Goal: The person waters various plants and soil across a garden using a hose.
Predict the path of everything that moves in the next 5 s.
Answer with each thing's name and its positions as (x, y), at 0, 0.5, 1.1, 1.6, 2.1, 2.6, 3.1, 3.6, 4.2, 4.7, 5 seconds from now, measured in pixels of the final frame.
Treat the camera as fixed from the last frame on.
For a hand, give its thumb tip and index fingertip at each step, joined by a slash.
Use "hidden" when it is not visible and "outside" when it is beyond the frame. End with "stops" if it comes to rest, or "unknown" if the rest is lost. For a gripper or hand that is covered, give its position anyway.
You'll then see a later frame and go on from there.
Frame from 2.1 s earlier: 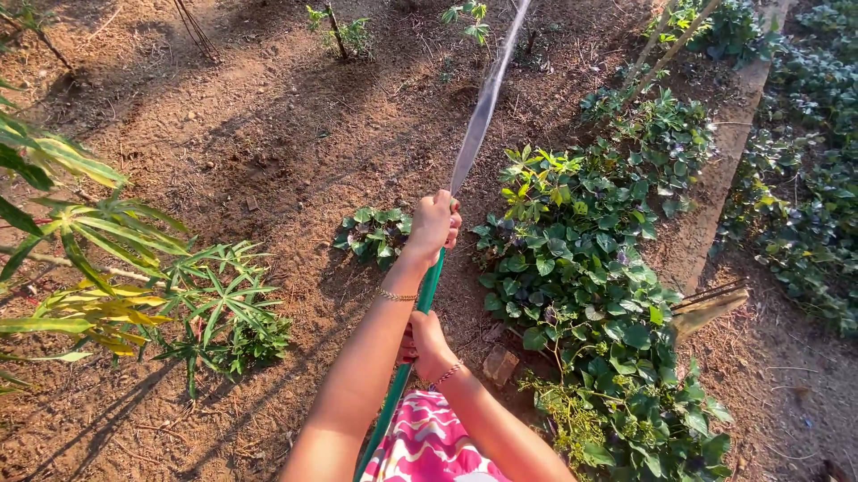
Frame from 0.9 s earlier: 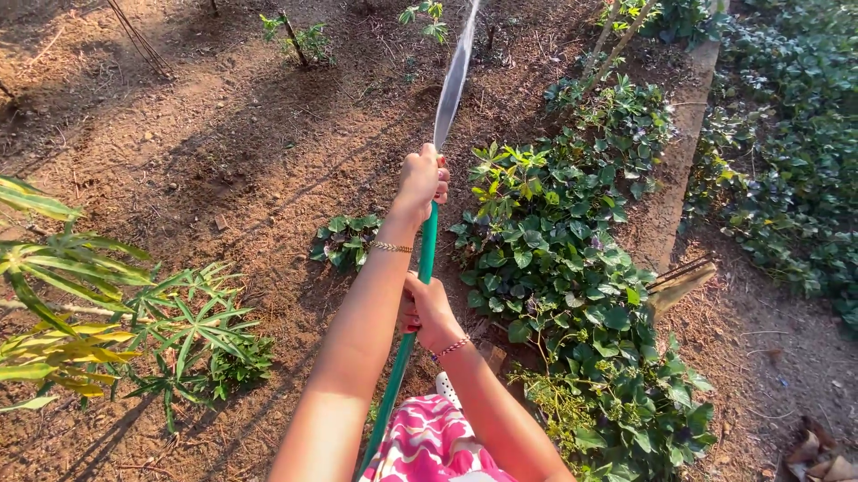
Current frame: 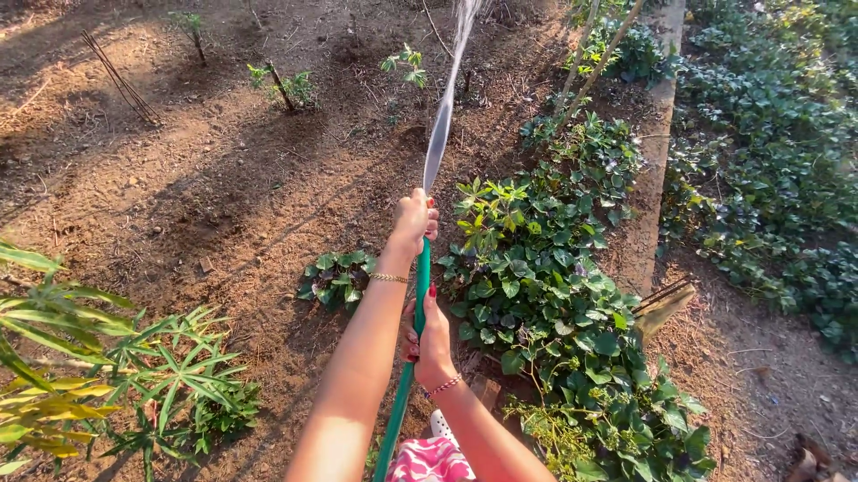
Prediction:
green garden hose: (421, 297) (421, 298) (421, 293) (422, 295) (423, 296) (425, 295) (425, 296) (419, 301) (390, 351) (377, 364) (376, 388)
left hand: (419, 190)/(431, 204) (419, 189)/(430, 202) (423, 187)/(435, 201) (423, 188)/(436, 200) (422, 187)/(435, 201) (424, 189)/(433, 202) (422, 190)/(432, 202) (413, 198)/(425, 210) (390, 254)/(397, 265) (401, 271)/(403, 283) (400, 299)/(402, 308)
right hand: (431, 292)/(411, 313) (433, 290)/(411, 313) (432, 288)/(411, 309) (433, 288)/(411, 310) (434, 288)/(412, 310) (436, 288)/(414, 312) (436, 286)/(415, 311) (430, 294)/(410, 319) (398, 338)/(379, 364) (390, 348)/(368, 377) (387, 380)/(362, 409)

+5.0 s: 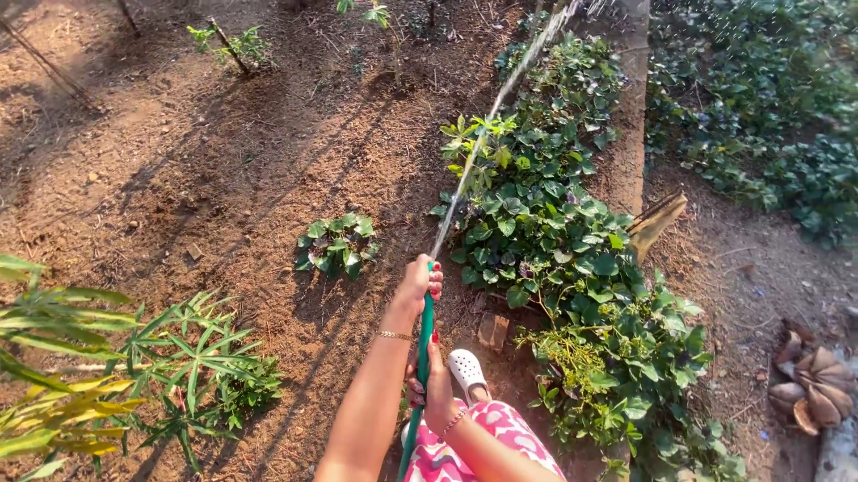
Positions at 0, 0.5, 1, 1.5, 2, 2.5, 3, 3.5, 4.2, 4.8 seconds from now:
green garden hose: (424, 351) (452, 373) (519, 398) (541, 411) (567, 423) (570, 426) (589, 434) (588, 439) (583, 457) (571, 474)
left hand: (430, 260)/(434, 269) (461, 282)/(473, 281) (529, 290)/(537, 286) (537, 297)/(541, 295) (560, 302)/(556, 301) (535, 329)/(534, 322) (569, 326)/(570, 313) (555, 336)/(558, 322) (561, 338)/(567, 325) (553, 345)/(560, 331)
right hand: (434, 342)/(414, 373) (469, 358)/(445, 387) (557, 322)/(535, 344) (572, 325)/(549, 334) (600, 335)/(584, 354) (613, 331)/(609, 359) (626, 339)/(625, 365) (618, 352)/(619, 379) (633, 372)/(627, 401) (616, 384)/(614, 417)

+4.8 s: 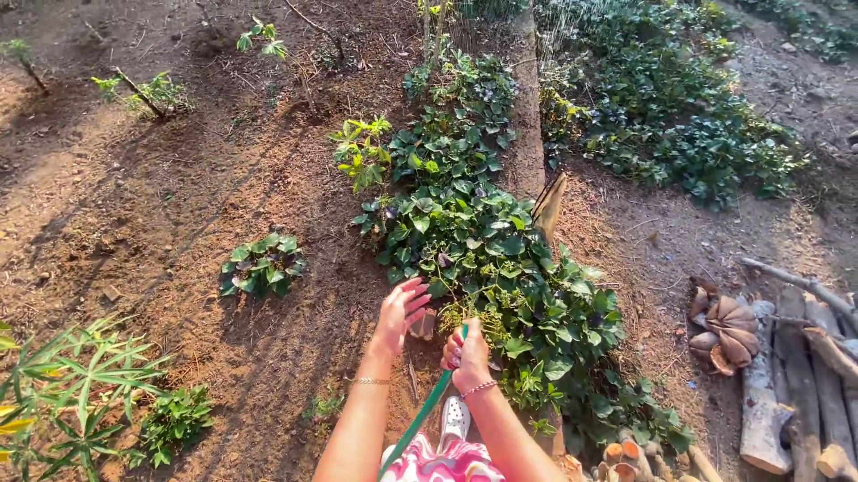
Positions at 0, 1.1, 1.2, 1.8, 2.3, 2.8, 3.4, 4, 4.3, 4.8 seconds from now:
green garden hose: (432, 399) (428, 403) (430, 403) (431, 401) (430, 403) (428, 401) (435, 401) (463, 412) (469, 412) (461, 410)
left hand: (409, 290)/(419, 279) (407, 292)/(418, 282) (407, 292)/(417, 282) (408, 293)/(418, 283) (404, 292)/(414, 283) (401, 293)/(413, 284) (422, 289)/(434, 281) (478, 295)/(490, 289) (491, 298)/(504, 292) (469, 291)/(481, 285)
right hand: (469, 316)/(465, 343) (466, 319)/(464, 340) (466, 319)/(464, 340) (467, 321)/(463, 343) (468, 324)/(463, 341) (469, 327)/(463, 342) (496, 333)/(481, 350) (538, 360)/(522, 373) (549, 365)/(533, 377) (529, 350)/(515, 366)

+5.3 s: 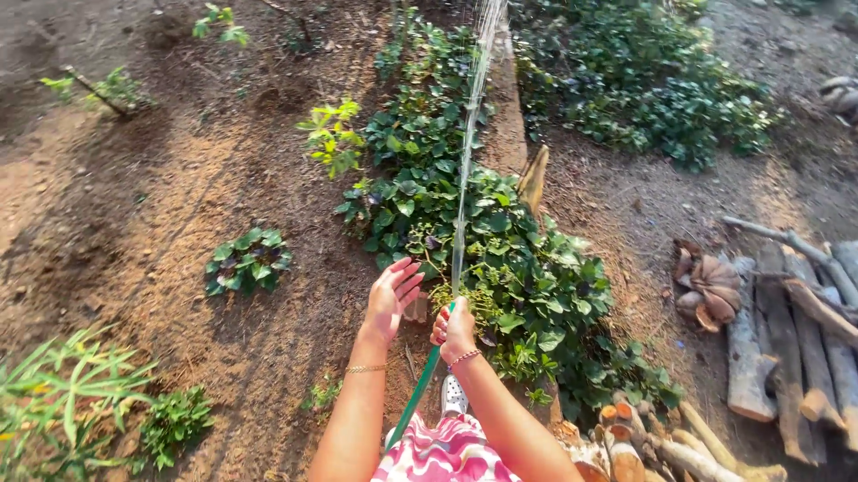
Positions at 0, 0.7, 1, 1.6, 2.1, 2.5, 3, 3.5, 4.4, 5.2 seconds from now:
green garden hose: (422, 383) (391, 388) (360, 407) (286, 460) (256, 462) (239, 401) (229, 445) (270, 479) (298, 475) (305, 472)
left hand: (396, 270)/(408, 259) (328, 293)/(339, 278) (286, 309)/(295, 293) (177, 422)/(179, 402) (131, 455)/(135, 432) (159, 381)/(158, 366) (156, 361)/(149, 354) (182, 434)/(174, 428) (308, 462)/(317, 475) outside
right hand: (460, 295)/(450, 317) (410, 285)/(405, 305) (359, 292)/(355, 312) (247, 359)/(248, 385) (213, 356)/(219, 375) (193, 288)/(197, 306) (176, 319)/(183, 336) (157, 382)/(178, 386) outside/(149, 475) (100, 409)/(114, 392)

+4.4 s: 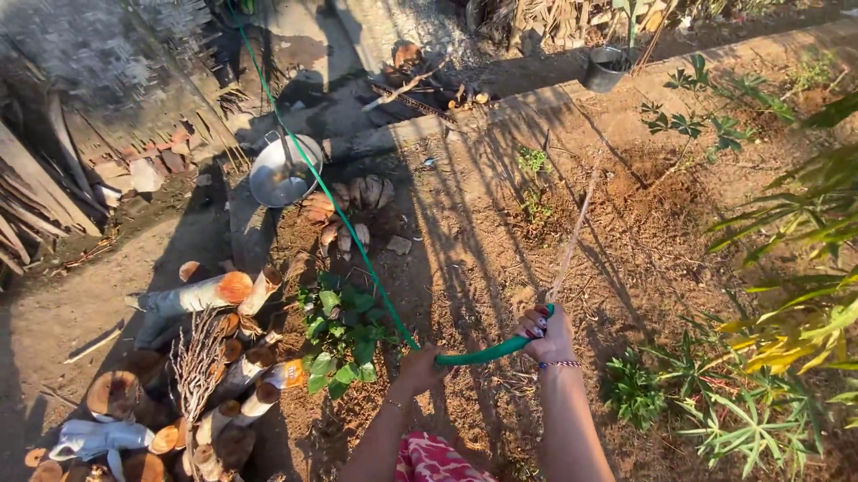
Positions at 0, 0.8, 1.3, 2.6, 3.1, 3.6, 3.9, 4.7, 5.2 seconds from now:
green garden hose: (449, 360) (445, 365) (442, 388) (464, 418) (458, 436) (437, 478) (435, 458) (472, 449) (475, 437)
left hand: (451, 371)/(439, 366) (392, 360)/(389, 349) (372, 382)/(371, 377) (455, 420)/(436, 392) (431, 384)/(428, 391) (397, 417)/(393, 420) (403, 404)/(400, 409) (461, 416)/(458, 393) (466, 376)/(463, 368)
right hand: (552, 301)/(546, 313) (624, 331)/(628, 347) (620, 349)/(615, 355) (613, 398)/(603, 402) (567, 374)/(568, 384) (535, 418)/(541, 418) (544, 408)/(549, 418) outside outside

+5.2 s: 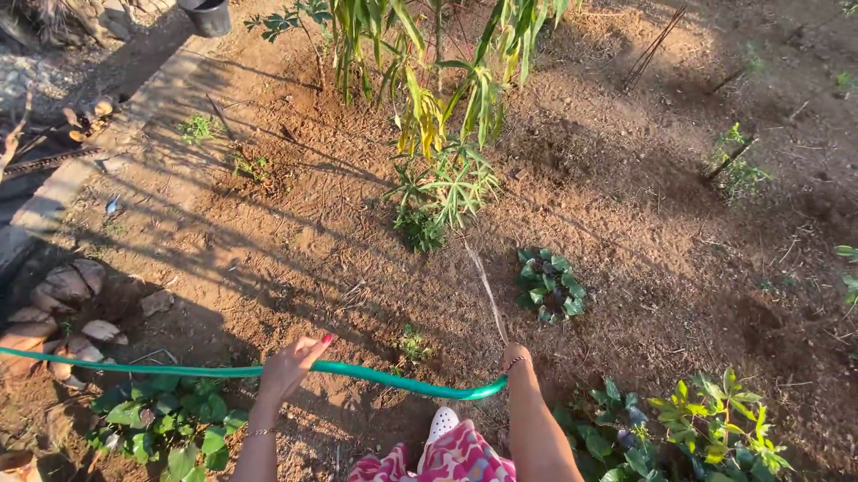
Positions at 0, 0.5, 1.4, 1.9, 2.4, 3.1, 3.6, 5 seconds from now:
green garden hose: (375, 376) (375, 370) (385, 358) (365, 355) (362, 366) (359, 332) (359, 334) (361, 326)
left hand: (323, 348)/(318, 344) (330, 337)/(322, 347) (348, 312)/(338, 326) (334, 300)/(318, 314) (322, 329)/(317, 330) (313, 304)/(289, 306) (308, 308)/(288, 314) (310, 310)/(292, 311)
right hand: (507, 351)/(501, 361) (500, 347)/(500, 356) (503, 355)/(501, 364) (487, 393)/(486, 398) (477, 425)/(472, 432) (511, 366)/(489, 372) (514, 354)/(493, 363) (540, 351)/(527, 355)

